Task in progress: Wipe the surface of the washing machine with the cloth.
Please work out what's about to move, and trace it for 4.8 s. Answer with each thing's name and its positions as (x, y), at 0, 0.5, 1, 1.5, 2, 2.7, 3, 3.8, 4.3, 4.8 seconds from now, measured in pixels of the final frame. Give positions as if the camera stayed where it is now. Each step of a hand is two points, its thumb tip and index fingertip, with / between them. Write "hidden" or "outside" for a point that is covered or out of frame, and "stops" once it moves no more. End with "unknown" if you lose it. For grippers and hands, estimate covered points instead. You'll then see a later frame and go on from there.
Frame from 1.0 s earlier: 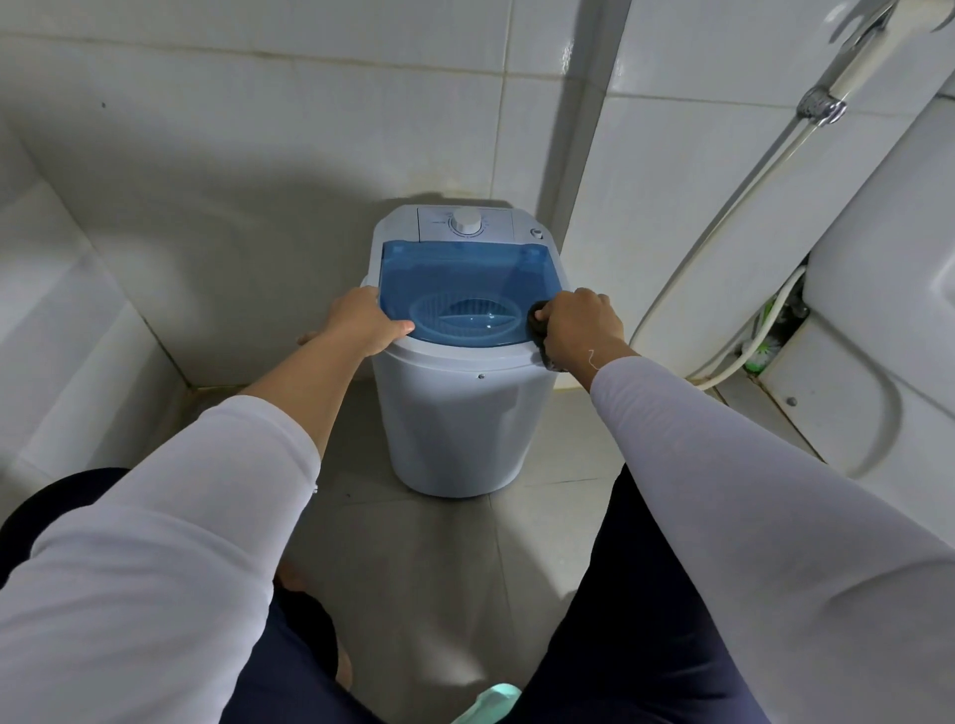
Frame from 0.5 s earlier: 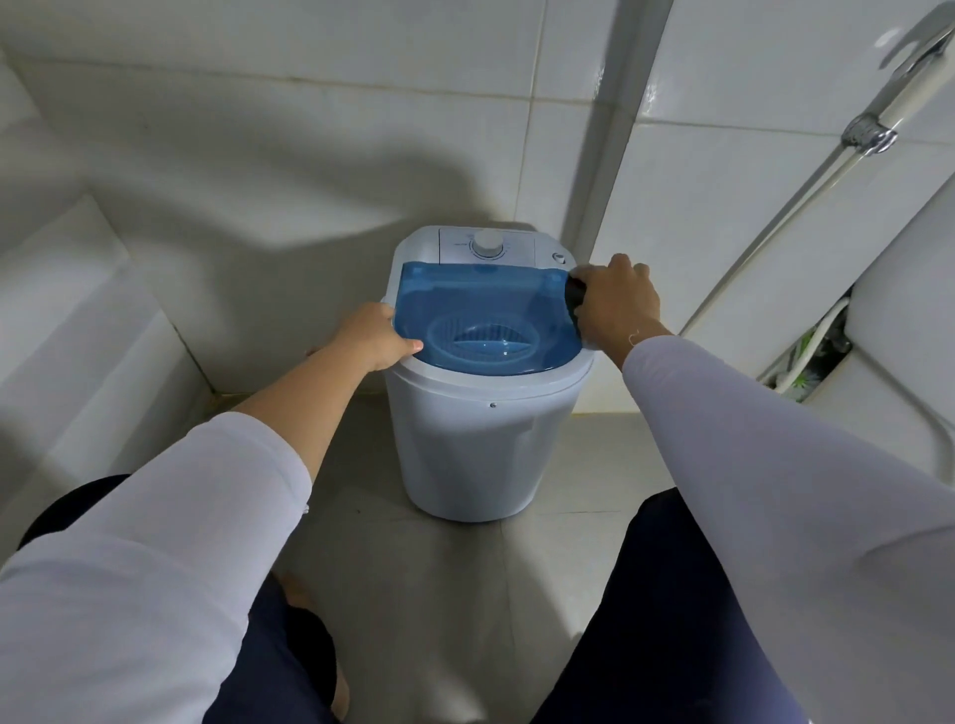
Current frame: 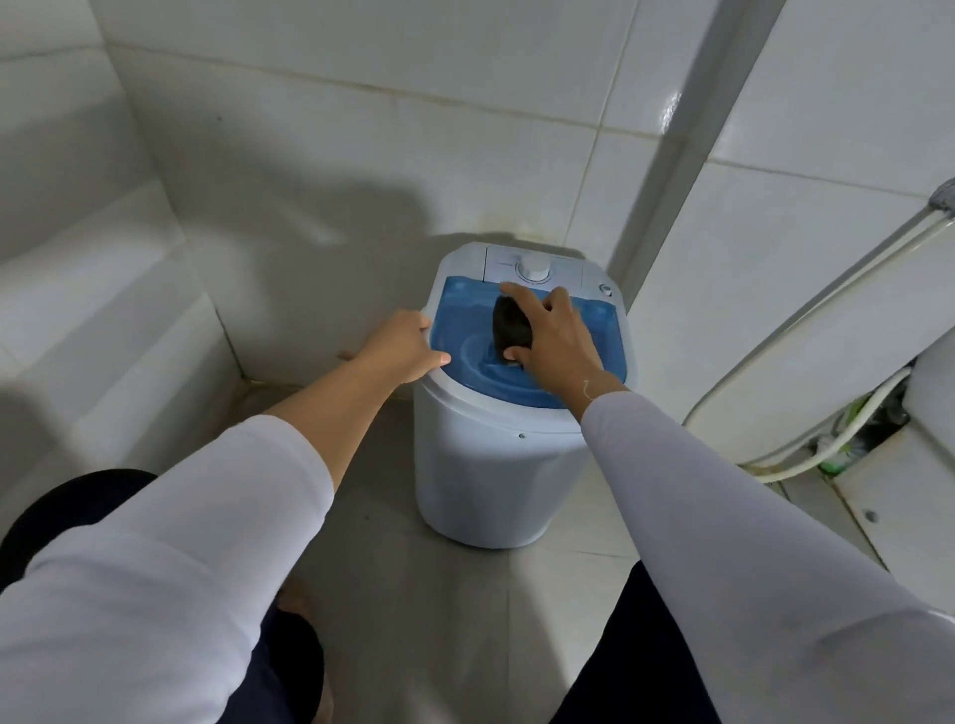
dark brown cloth: (512, 324) (514, 333) (507, 343) (541, 354) (532, 351) (534, 357) (552, 348) (447, 377) (504, 402) (592, 303)
left hand: (449, 353)/(423, 319) (451, 357)/(426, 332) (449, 355)/(426, 330) (450, 352)/(425, 325) (448, 354)/(425, 327) (448, 353)/(424, 327) (444, 349)/(424, 325) (407, 349)/(422, 324) (444, 366)/(437, 341) (533, 307)/(541, 304)
right hand: (511, 346)/(505, 287) (522, 353)/(499, 307) (515, 360)/(497, 326) (558, 349)/(520, 342) (549, 341)/(509, 338) (538, 357)/(518, 360) (563, 338)/(529, 347) (457, 384)/(423, 375) (522, 413)/(487, 408) (607, 309)/(608, 273)

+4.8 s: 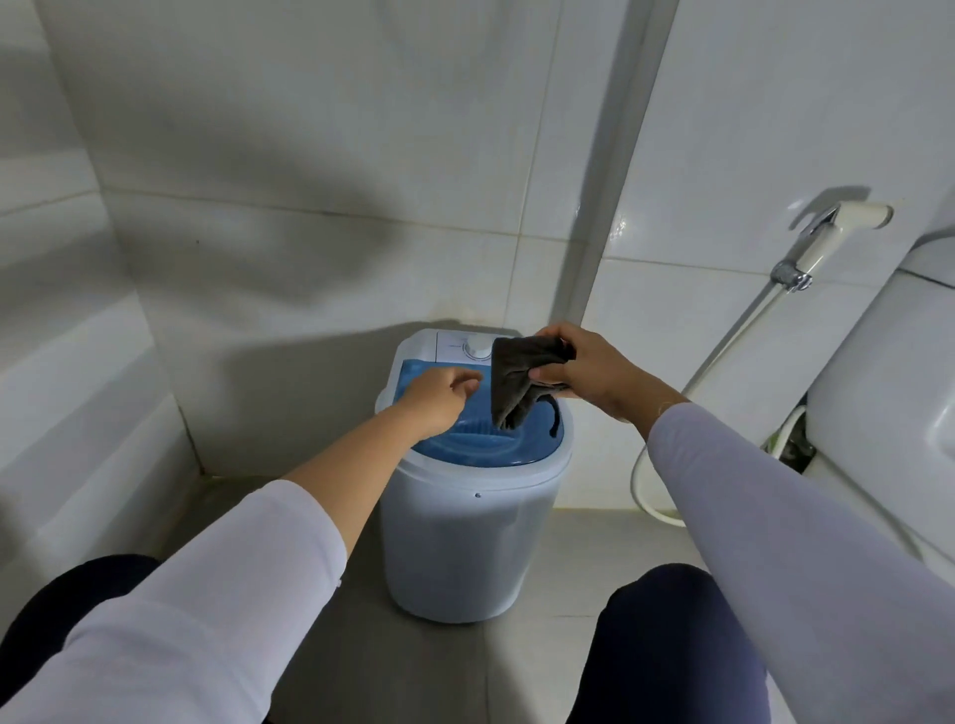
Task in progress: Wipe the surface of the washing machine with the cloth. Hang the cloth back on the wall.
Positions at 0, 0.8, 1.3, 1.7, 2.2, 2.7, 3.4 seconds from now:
dark brown cloth: (521, 373) (387, 344) (318, 304) (319, 281) outside outside outside
left hand: (475, 380)/(483, 376) (399, 282)/(401, 280) (327, 248)/(329, 254) (312, 237)/(325, 237) outside outside outside
right hand: (533, 377)/(531, 348) (437, 314)/(443, 302) (344, 257)/(347, 260) (326, 226)/(322, 231) outside outside outside

